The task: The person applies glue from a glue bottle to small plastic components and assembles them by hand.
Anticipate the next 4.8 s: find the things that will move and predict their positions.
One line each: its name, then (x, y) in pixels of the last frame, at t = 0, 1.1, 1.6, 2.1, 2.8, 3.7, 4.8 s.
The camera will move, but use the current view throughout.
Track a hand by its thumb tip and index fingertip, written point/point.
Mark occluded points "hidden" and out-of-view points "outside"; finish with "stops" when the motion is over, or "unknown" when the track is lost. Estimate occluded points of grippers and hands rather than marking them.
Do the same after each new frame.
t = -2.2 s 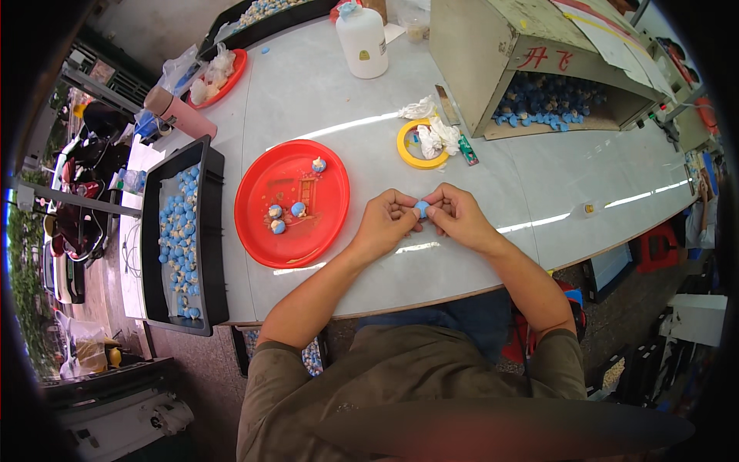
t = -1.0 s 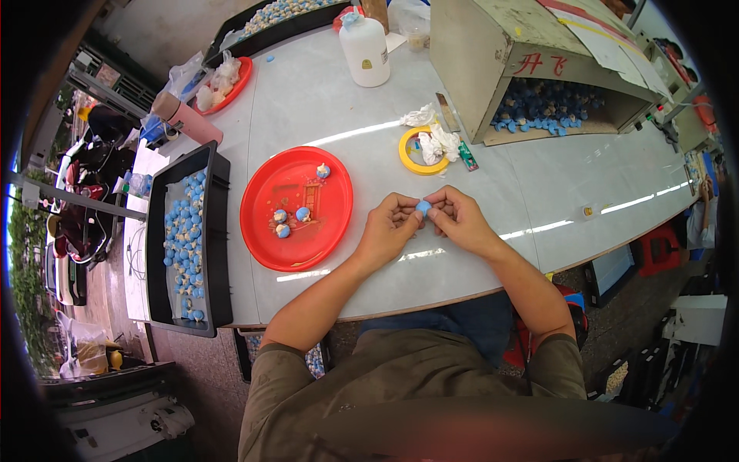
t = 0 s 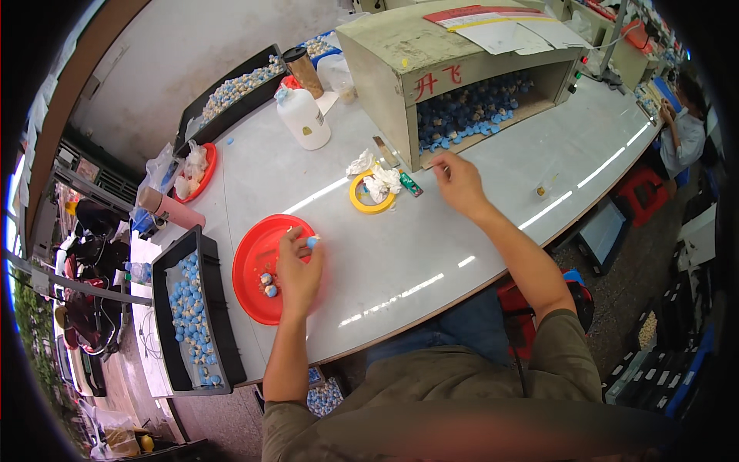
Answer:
blue-haired doll head: (313, 241) (280, 286) stops
blue-haired doll head: hidden (402, 236) (389, 256) (393, 259) (397, 267) (392, 264) (391, 259)
small translucent glue bottle: (539, 193) (539, 193) (552, 195) (442, 235) (428, 263) (422, 276) (428, 271)
left hand: (322, 244)/(306, 232) (406, 251)/(397, 235) (388, 254)/(392, 250) (394, 258)/(395, 252) (401, 270)/(399, 261) (394, 263)/(393, 259) (395, 265)/(389, 252)
right hand: (437, 170)/(434, 163) (403, 241)/(403, 228) (541, 190)/(561, 183) (435, 241)/(438, 221) (424, 264)/(417, 251) (416, 274)/(416, 261) (421, 272)/(420, 258)

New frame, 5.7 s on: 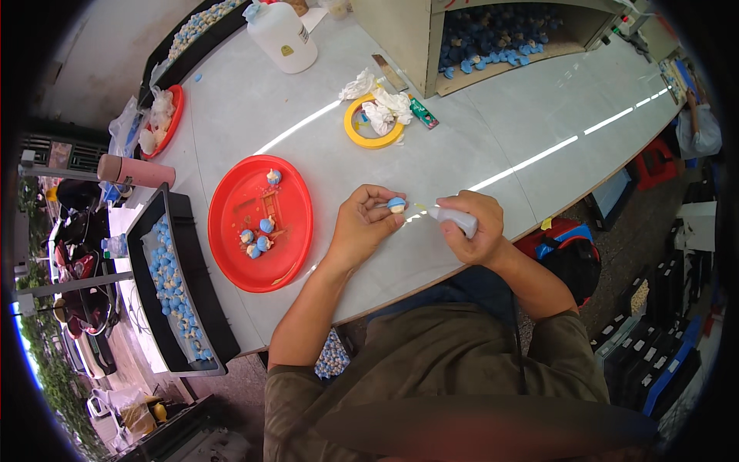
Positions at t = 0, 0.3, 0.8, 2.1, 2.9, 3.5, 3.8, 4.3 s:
blue-haired doll head: (396, 206) (394, 202) (396, 202) (395, 201) (388, 184) (392, 182) (394, 183) (399, 186)
small translucent glue bottle: (456, 219) (457, 218) (456, 216) (564, 141) stops
left hand: (404, 217)/(395, 194) (402, 213)/(391, 192) (403, 214)/(391, 193) (399, 205)/(395, 194) (391, 187)/(383, 178) (378, 179)/(389, 176) (383, 183)/(394, 175) (389, 183)/(400, 178)
right hand: (446, 220)/(445, 203) (451, 217)/(449, 200) (446, 218)/(444, 201) (491, 91)/(491, 82) (407, 174)/(396, 166) (404, 175)/(395, 164) (403, 183)/(394, 167) (407, 187)/(399, 173)

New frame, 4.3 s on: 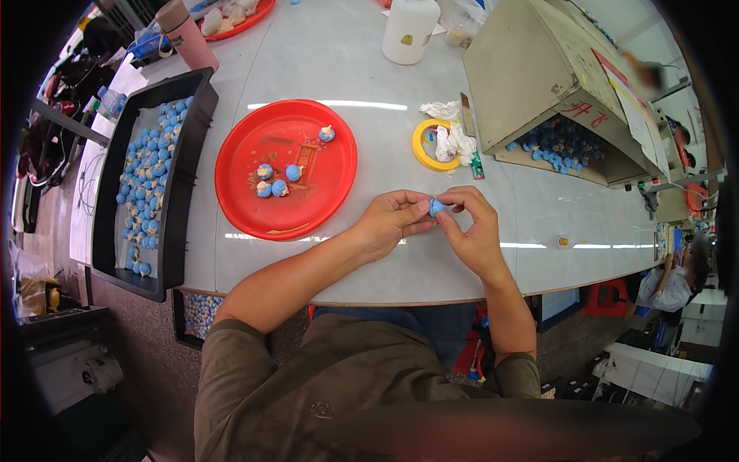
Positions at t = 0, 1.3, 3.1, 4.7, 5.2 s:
blue-haired doll head: (435, 208) (421, 209) (413, 192) (420, 204) (421, 206)
blue plastic hair piece: (436, 207) hidden (414, 189) (422, 202) (423, 204)
left hand: (428, 200)/(434, 201) (420, 189)/(419, 205) (409, 180)/(405, 186) (417, 205)/(416, 196) (420, 207)/(420, 199)
right hand: (443, 212)/(446, 197) (429, 194)/(430, 209) (426, 193)/(423, 198) (430, 208)/(426, 200) (431, 211)/(426, 201)

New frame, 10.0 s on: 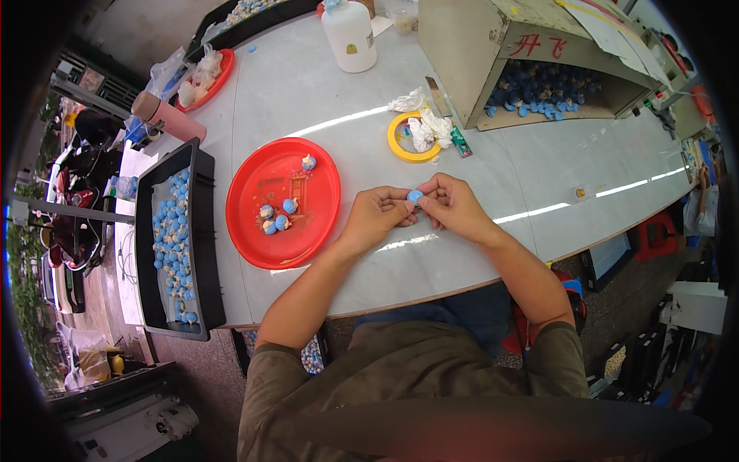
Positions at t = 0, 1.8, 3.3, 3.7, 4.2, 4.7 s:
blue-haired doll head: (415, 199) (420, 205) (419, 203) (416, 198) (416, 198) (367, 182)
blue plastic hair piece: (415, 196) (420, 203) (419, 202) (416, 197) (416, 197) (366, 181)
left hand: (412, 201)/(415, 196) (417, 209)/(418, 200) (418, 209)/(418, 198) (414, 204)/(414, 190) (414, 203)/(414, 191) (370, 188)/(355, 168)
right hand: (421, 199)/(420, 195) (428, 207)/(425, 202) (428, 206)/(425, 199) (426, 201)/(424, 192) (423, 201)/(422, 194) (460, 192)/(456, 186)

